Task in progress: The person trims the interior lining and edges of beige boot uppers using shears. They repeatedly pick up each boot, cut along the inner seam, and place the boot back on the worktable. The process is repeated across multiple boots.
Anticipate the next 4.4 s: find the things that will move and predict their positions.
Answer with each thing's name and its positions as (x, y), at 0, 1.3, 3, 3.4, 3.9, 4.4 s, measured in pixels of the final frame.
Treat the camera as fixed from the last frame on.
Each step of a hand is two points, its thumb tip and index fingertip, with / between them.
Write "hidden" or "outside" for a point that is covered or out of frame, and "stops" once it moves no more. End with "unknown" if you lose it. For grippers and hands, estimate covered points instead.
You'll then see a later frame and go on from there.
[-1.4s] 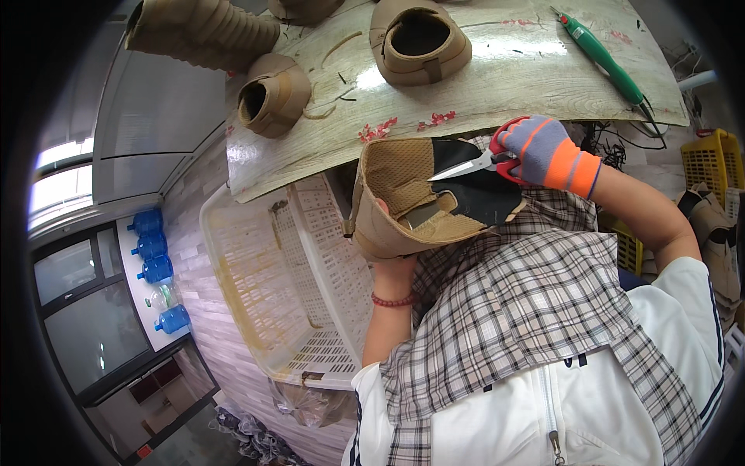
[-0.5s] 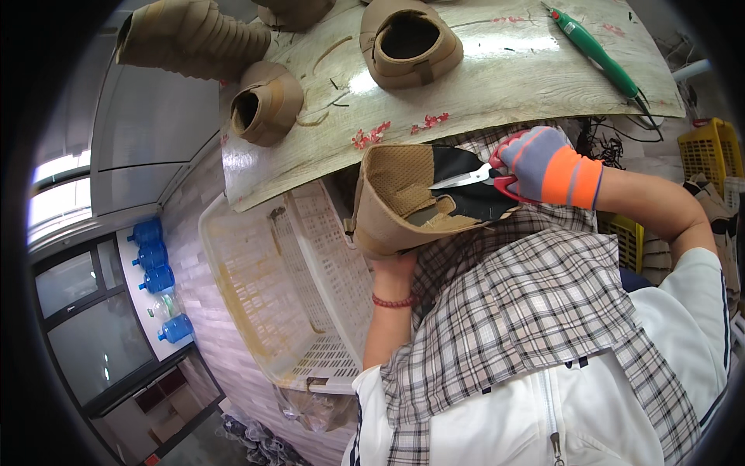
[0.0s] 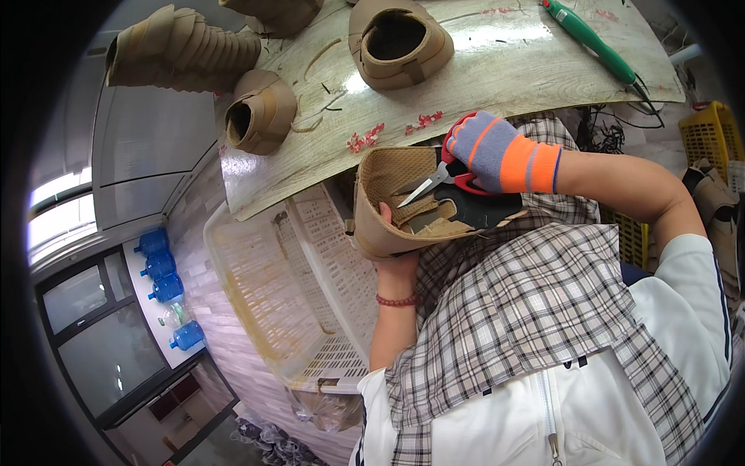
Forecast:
red-handled shears: (442, 174) (462, 217) (481, 216) (483, 211) (487, 203) (481, 212)
beige boot upper: (421, 202) (427, 230) (432, 229) stops
left hand: (379, 207)/(384, 190) (402, 259)/(404, 246) (408, 261)/(402, 248) (407, 265)/(406, 248) (415, 264)/(411, 246) (416, 264)/(414, 247)
right hand: (471, 174)/(455, 158) (487, 215)/(470, 200) (502, 215)/(492, 198) (500, 211)/(490, 193) (505, 224)/(496, 182) (499, 243)/(503, 198)

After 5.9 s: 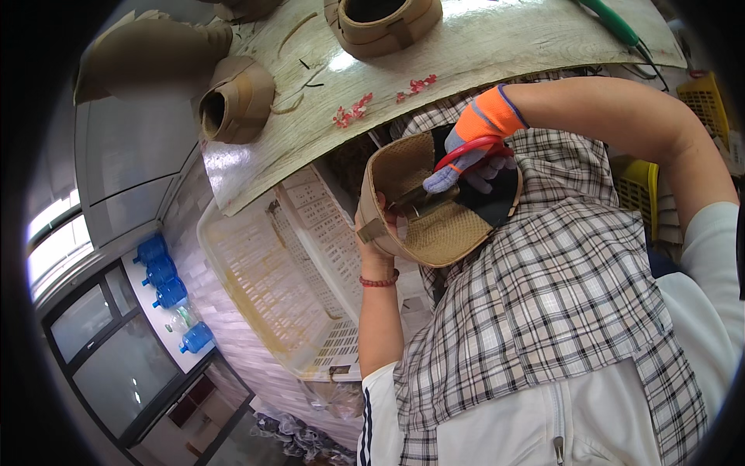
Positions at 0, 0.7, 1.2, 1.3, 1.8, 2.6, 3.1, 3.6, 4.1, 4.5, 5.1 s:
red-handled shears: (440, 170) (475, 169) (635, 105) (651, 114) (638, 137) (668, 123) (558, 140) (549, 128) (537, 137) (541, 130) (506, 106)
beige boot upper: (433, 198) (419, 187) (530, 114) (533, 125) (532, 128) (518, 136) (395, 170) (307, 201) (351, 24) stops
beige boot upper: (237, 100) (237, 100) (237, 100) (237, 100) (237, 100) (237, 100) (237, 100) (237, 100) (237, 100) (237, 100) (206, 212)
left hand: (370, 197)/(375, 186) (360, 196)/(361, 181) (512, 94)/(508, 89) (525, 107)/(525, 96) (539, 118)/(528, 100) (454, 132)/(452, 100) (343, 187)/(339, 163) (241, 214)/(234, 192) outside (187, 94)/(171, 58) (201, 255)/(182, 241)
right hand: (428, 186)/(491, 190) (482, 181)/(512, 188) (635, 125)/(639, 143) (648, 130)/(650, 144) (648, 163)/(657, 142) (669, 143)/(648, 159) (555, 158)/(554, 162) (554, 147)/(546, 154) (533, 159)/(534, 159) (538, 157)/(536, 154) (510, 153)/(509, 102)

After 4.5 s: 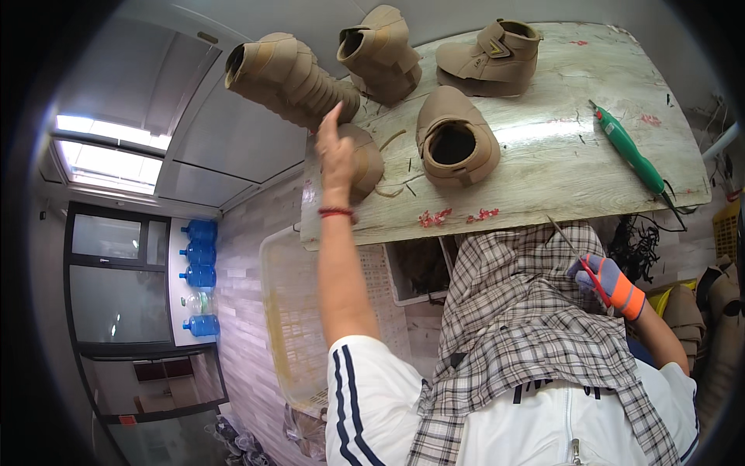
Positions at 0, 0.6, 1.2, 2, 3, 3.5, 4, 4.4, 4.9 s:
red-handled shears: (580, 257) (559, 238) (528, 255) (523, 262) (510, 259) (498, 268) (531, 287) (524, 297) (529, 294)
beige boot upper: (355, 163) (332, 236) (469, 295) (479, 297) (479, 297) (482, 298) (478, 293) hidden hidden
left hand: (344, 141)/(341, 104) (309, 265)/(296, 246) (450, 318)/(444, 303) (449, 306)/(453, 293) (440, 298)/(448, 286) (436, 290)/(450, 278) (435, 290)/(453, 271) unknown
right hand: (573, 278)/(573, 276) (554, 270)/(561, 235) (543, 262)/(538, 243) (538, 268)/(532, 254) (529, 261)/(523, 249) (520, 265)/(512, 252) (543, 293)/(540, 275) (539, 304)/(537, 289) (540, 298)/(538, 285)

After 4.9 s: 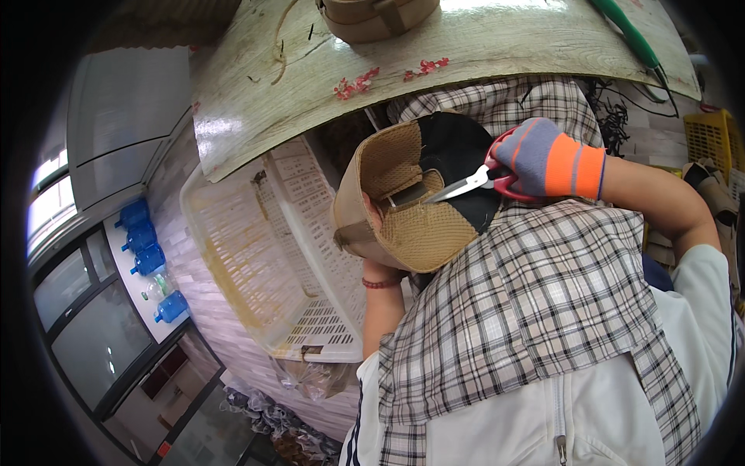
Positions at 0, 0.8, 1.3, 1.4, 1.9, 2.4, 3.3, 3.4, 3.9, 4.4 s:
red-handled shears: (482, 177) (442, 192) (464, 171) (475, 170) (472, 182) (452, 189) (469, 178) (466, 177) (440, 167) (441, 165)
beige boot upper: hidden (414, 203) (419, 199) (420, 199) (419, 201) (418, 197) (422, 195) (424, 191) stops
right hand: (498, 181)/(493, 163) (469, 192)/(465, 174) (482, 187)/(482, 159) (492, 193)/(490, 155) (492, 187)/(484, 164) (481, 218)/(480, 169) (484, 202)/(506, 175) (479, 189)/(511, 181) (442, 179)/(495, 183) (465, 174)/(492, 180)

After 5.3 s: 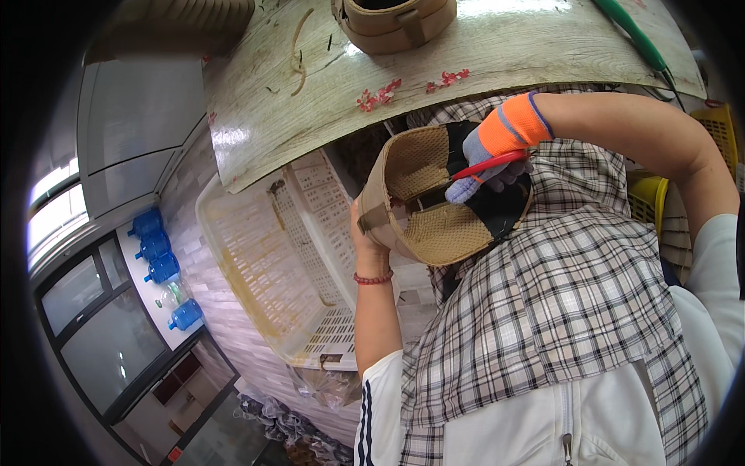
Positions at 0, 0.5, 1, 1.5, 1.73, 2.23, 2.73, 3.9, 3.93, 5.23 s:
red-handled shears: (453, 179) (451, 182) (526, 154) (524, 142) (525, 145) (528, 147) (565, 82) (496, 110) (492, 112) (511, 182)
beige boot upper: (440, 195) (439, 193) (347, 225) outside outside (379, 8) stops
beige boot upper: hidden hidden outside outside outside outside (353, 161) (449, 186) (450, 185) (446, 199)
left hand: (372, 189)/(379, 172) (374, 187)/(378, 170) (310, 244)/(308, 217) outside outside unknown
right hand: (454, 199)/(507, 191) (452, 208)/(503, 187) (529, 187)/(533, 176) (526, 167)/(531, 156) (526, 171)/(533, 160) (528, 170)/(535, 162) (565, 127)/(562, 95) (516, 130)/(506, 114) (511, 130)/(500, 112) (531, 187)/(522, 164)

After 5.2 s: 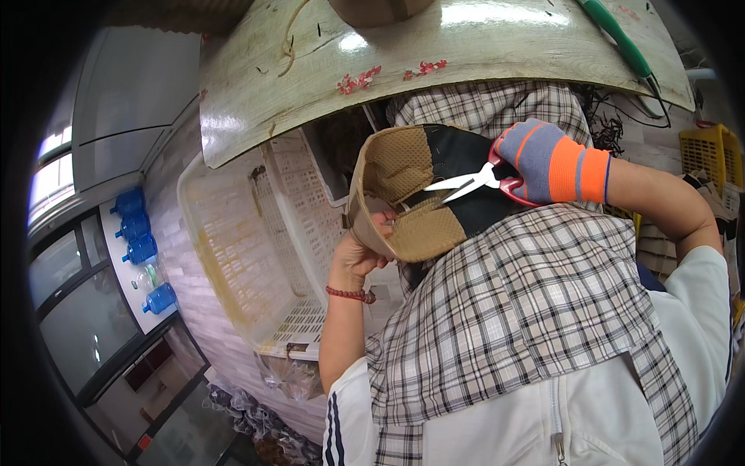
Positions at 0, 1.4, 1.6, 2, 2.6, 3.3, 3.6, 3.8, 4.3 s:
red-handled shears: (485, 176) (452, 181) (481, 174) (471, 185) (447, 194) (443, 198) (442, 179) (439, 188) (439, 186)
left hand: (382, 226)/(390, 213) (396, 239)/(395, 222) stops
right hand: (505, 181)/(498, 159) (481, 187)/(478, 167) (501, 202)/(497, 157) (497, 217)/(506, 172) (474, 234)/(487, 179) (468, 235)/(484, 185) (465, 198)/(467, 163) (463, 187)/(455, 165) (463, 178)/(459, 157)

